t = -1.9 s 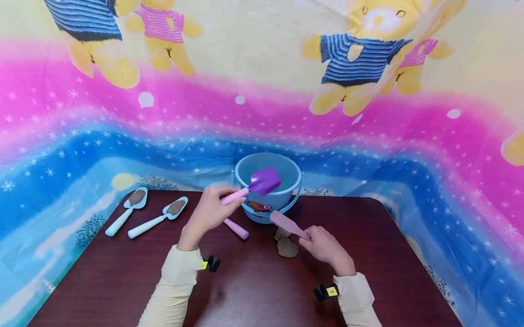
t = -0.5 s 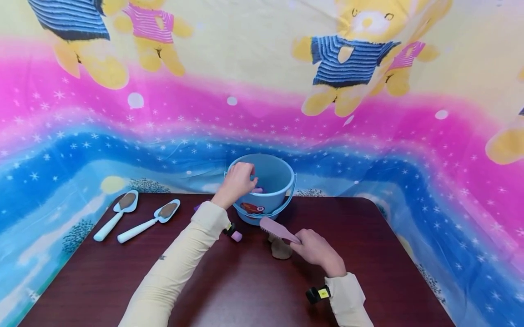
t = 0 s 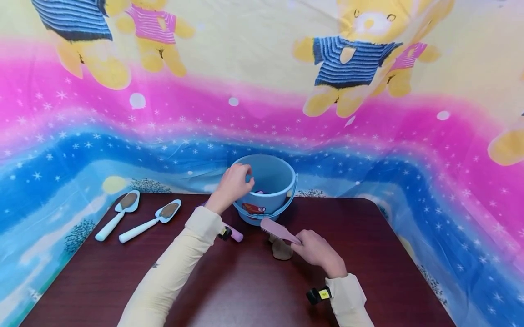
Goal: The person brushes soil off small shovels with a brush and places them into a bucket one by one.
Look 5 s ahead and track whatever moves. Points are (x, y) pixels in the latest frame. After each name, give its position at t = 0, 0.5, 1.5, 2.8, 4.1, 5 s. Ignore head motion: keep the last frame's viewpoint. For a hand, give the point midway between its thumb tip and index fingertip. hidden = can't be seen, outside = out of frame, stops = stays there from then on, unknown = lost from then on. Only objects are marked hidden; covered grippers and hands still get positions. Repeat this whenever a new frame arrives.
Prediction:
purple shovel with pink handle: (230, 230) (230, 230) (214, 216) (209, 215) (226, 239) (247, 223)
pink brush: (279, 231) (279, 231) (278, 232) (276, 233) (265, 229) (252, 231)
brown soil clump: hidden hidden (210, 210) (213, 208) (235, 234) (259, 220)
left hand: (255, 179) (236, 194) (231, 232) (208, 230) (214, 253) (233, 239)
right hand: (296, 250) (297, 250) (295, 252) (292, 252) (283, 250) (269, 253)

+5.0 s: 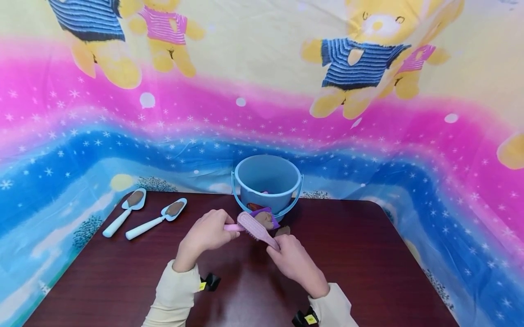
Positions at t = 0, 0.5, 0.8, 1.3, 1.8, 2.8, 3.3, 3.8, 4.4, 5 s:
purple shovel with pink handle: (254, 222) (250, 224) (247, 224) (244, 223) (243, 223) (248, 226) (250, 226) (249, 227) (247, 227) (244, 226)
pink brush: (257, 230) (261, 229) (265, 228) (275, 223) (281, 222) (282, 220) (261, 227) (265, 228) (275, 224) (281, 221)
right hand: (275, 253) (278, 252) (283, 250) (293, 246) (298, 244) (296, 244) (277, 251) (281, 251) (291, 246) (296, 245)

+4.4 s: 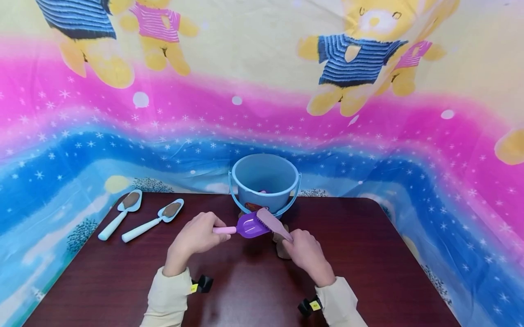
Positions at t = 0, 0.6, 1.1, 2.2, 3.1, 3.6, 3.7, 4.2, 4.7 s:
pink brush: (273, 223) (279, 221) (283, 221) (257, 230) (267, 227) (274, 223) (276, 222) (287, 217) (289, 215)
right hand: (289, 246) (295, 244) (297, 243) (275, 253) (283, 250) (292, 246) (293, 246) (301, 241) (302, 240)

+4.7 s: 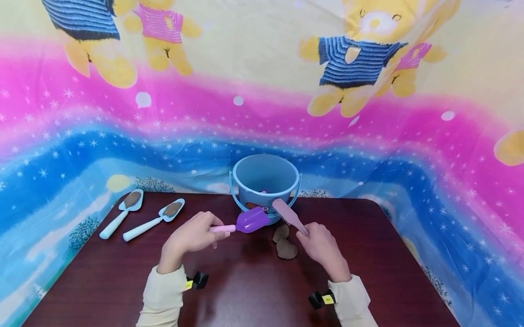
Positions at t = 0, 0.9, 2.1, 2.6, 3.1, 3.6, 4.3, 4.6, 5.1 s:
purple shovel with pink handle: (244, 223) (251, 218) (246, 222) (243, 220) (233, 223) (231, 222) (235, 221) (232, 224) (231, 225)
pink brush: (289, 215) (291, 212) (259, 223) (252, 230) (254, 228) (265, 223) (246, 232) (253, 228) (255, 227)
brown soil clump: hidden (261, 215) (262, 215) (258, 219) (252, 217) (247, 221) (253, 221) (252, 216) hidden
left hand: (229, 240) (239, 234) (235, 234) (223, 237) (215, 236) (213, 237) (215, 238) (213, 238) (211, 240)
right hand: (303, 239) (306, 237) (276, 249) (267, 255) (267, 252) (279, 248) (262, 257) (265, 252) (268, 251)

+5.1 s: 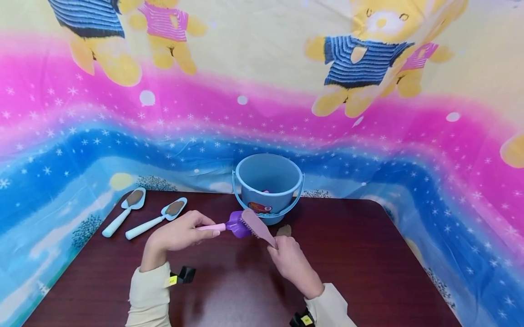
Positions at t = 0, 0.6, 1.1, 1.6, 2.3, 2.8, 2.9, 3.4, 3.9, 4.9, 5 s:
purple shovel with pink handle: (234, 224) (229, 225) (224, 226) (217, 224) (228, 222) (243, 227) (243, 226) (238, 224) (235, 223) (248, 213) (250, 214)
pink brush: (258, 227) (258, 228) (256, 229) (258, 229) (258, 225) (254, 227) (256, 226) (264, 223) (269, 220) (279, 210) (276, 212)
left hand: (214, 239) (208, 238) (202, 239) (196, 238) (206, 236) (223, 240) (223, 239) (216, 237) (213, 236) (232, 229) (237, 228)
right hand: (271, 251) (271, 252) (270, 253) (272, 253) (268, 248) (268, 254) (269, 252) (276, 248) (282, 245) (293, 239) (290, 240)

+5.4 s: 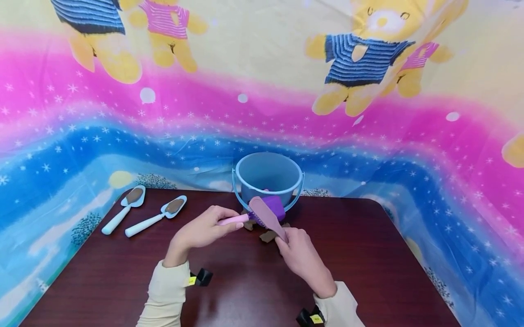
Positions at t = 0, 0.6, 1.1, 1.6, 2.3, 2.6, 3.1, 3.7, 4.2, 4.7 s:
purple shovel with pink handle: (259, 213) (255, 212) (252, 210) (247, 192) (258, 176) (257, 171) (257, 177) (257, 183) (253, 182) (253, 182)
pink brush: (267, 216) (284, 209) (292, 209) (295, 216) (299, 221) (299, 222) (299, 223) (297, 224) stops
left hand: (245, 227) (240, 227) (237, 223) (239, 208) (251, 181) (252, 177) (255, 175) (261, 172) (252, 160) (215, 182)
right hand: (282, 244) (297, 236) (305, 234) (311, 240) (315, 245) (315, 245) (316, 246) (315, 246) stops

